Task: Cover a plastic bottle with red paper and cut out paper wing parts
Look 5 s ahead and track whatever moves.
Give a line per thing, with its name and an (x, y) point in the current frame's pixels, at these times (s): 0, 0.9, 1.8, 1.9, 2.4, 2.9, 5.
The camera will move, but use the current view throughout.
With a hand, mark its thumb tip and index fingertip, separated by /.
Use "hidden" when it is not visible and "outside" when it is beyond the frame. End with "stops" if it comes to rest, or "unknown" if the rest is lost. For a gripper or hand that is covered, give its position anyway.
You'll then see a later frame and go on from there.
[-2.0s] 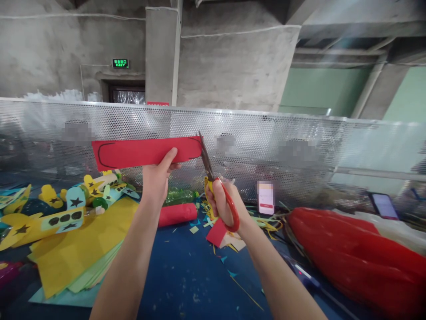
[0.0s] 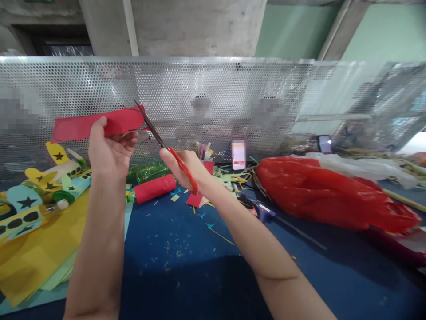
red paper wing strip: (99, 124) (108, 125) (110, 124) (111, 124) (110, 123) (110, 123) (110, 129)
left hand: (108, 116)/(116, 119) (113, 118)/(118, 122) (112, 119)/(118, 122) (112, 120)/(119, 121) (112, 120)/(120, 121) (114, 118)/(120, 118) (145, 127)/(141, 127)

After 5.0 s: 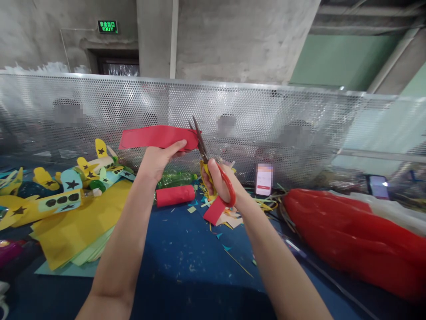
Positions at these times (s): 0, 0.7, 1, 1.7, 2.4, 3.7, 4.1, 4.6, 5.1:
red paper wing strip: (160, 137) (164, 135) (164, 135) (172, 133) (169, 132) (169, 129) (170, 129) (174, 132) (176, 134)
left hand: (188, 140)/(184, 139) (186, 139)/(182, 139) (186, 139)/(181, 137) (181, 137)/(179, 132) (179, 135)/(173, 128) (184, 141)/(180, 135) stops

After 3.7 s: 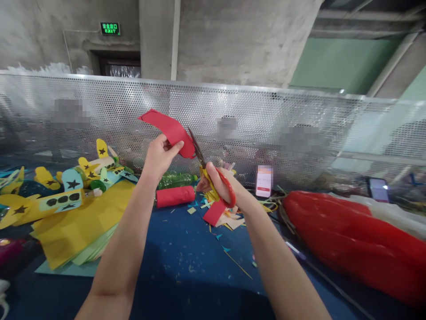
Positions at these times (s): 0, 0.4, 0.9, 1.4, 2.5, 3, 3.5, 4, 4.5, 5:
red paper wing strip: (170, 130) (171, 130) (175, 134) (177, 135) (190, 206) (203, 180) (191, 170) stops
scissors with red and yellow handles: (205, 166) (205, 166) (204, 165) (205, 161) (231, 148) (233, 147) (206, 164) stops
left hand: (185, 142)/(181, 137) (185, 143)/(182, 137) (184, 143)/(181, 138) (185, 144)/(182, 138) (175, 132)/(194, 155) (203, 156)/(202, 159) (191, 142)/(191, 147) (192, 144)/(194, 149) stops
right hand: (204, 162)/(203, 190) (203, 161)/(205, 188) (203, 159)/(210, 185) (201, 157)/(210, 181) (214, 164)/(220, 162) (221, 147)/(213, 161) (207, 159)/(204, 183) (203, 159)/(200, 176) (202, 158)/(203, 177) (203, 158)/(205, 177)

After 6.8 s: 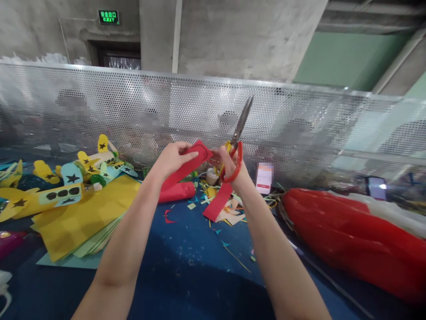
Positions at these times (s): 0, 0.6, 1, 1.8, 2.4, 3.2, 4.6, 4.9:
red paper wing strip: (186, 165) (183, 166) (181, 165) (188, 183) (183, 168) (180, 166) (182, 169) (186, 168)
scissors with red and yellow handles: (234, 144) (204, 160) (202, 161) (207, 156) (206, 159) (202, 163) (200, 160) (200, 159)
left hand: (199, 154)/(199, 152) (186, 138)/(187, 137) (187, 140)/(187, 137) (200, 155)/(196, 148) (192, 146)/(190, 147) (192, 144)/(190, 144) (194, 147)/(191, 140) (195, 146)/(191, 140)
right hand: (219, 145)/(217, 156) (203, 163)/(202, 177) (198, 165)/(200, 177) (194, 165)/(200, 164) (201, 156)/(200, 172) (194, 161)/(197, 176) (197, 158)/(203, 181) (197, 157)/(203, 179)

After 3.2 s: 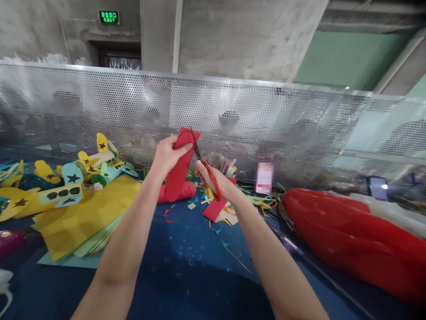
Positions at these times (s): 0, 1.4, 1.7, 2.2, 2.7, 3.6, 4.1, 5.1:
red paper wing strip: (180, 165) (182, 169) (186, 168) (190, 167) (197, 167) (194, 167) (187, 165) (174, 160)
left hand: (192, 144)/(190, 144) (194, 147)/(191, 139) (195, 145)/(191, 140) (196, 141)/(193, 142) (195, 139)/(194, 147) (195, 138)/(192, 148) (191, 137)/(191, 145) (185, 136)/(182, 137)
right hand: (194, 161)/(197, 175) (197, 157)/(203, 180) (197, 157)/(203, 179) (201, 154)/(203, 178) (204, 153)/(202, 170) (204, 153)/(208, 175) (204, 154)/(208, 176) (201, 155)/(210, 176)

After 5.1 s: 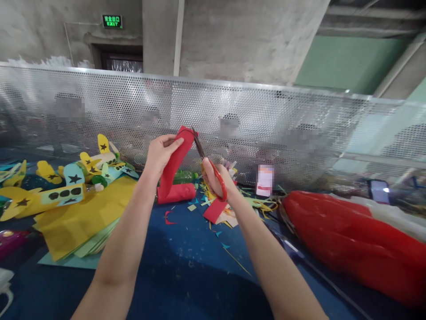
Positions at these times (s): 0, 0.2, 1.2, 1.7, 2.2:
red paper wing strip: (175, 162) (171, 160) (192, 148) (174, 139) (164, 139)
left hand: (186, 138)/(183, 139) (183, 139)/(180, 138) (212, 159)/(210, 173) (188, 131)/(194, 134) (189, 133)/(188, 132)
right hand: (201, 157)/(211, 177) (200, 158)/(212, 179) (204, 155)/(210, 177) (208, 153)/(208, 180) (205, 156)/(187, 178)

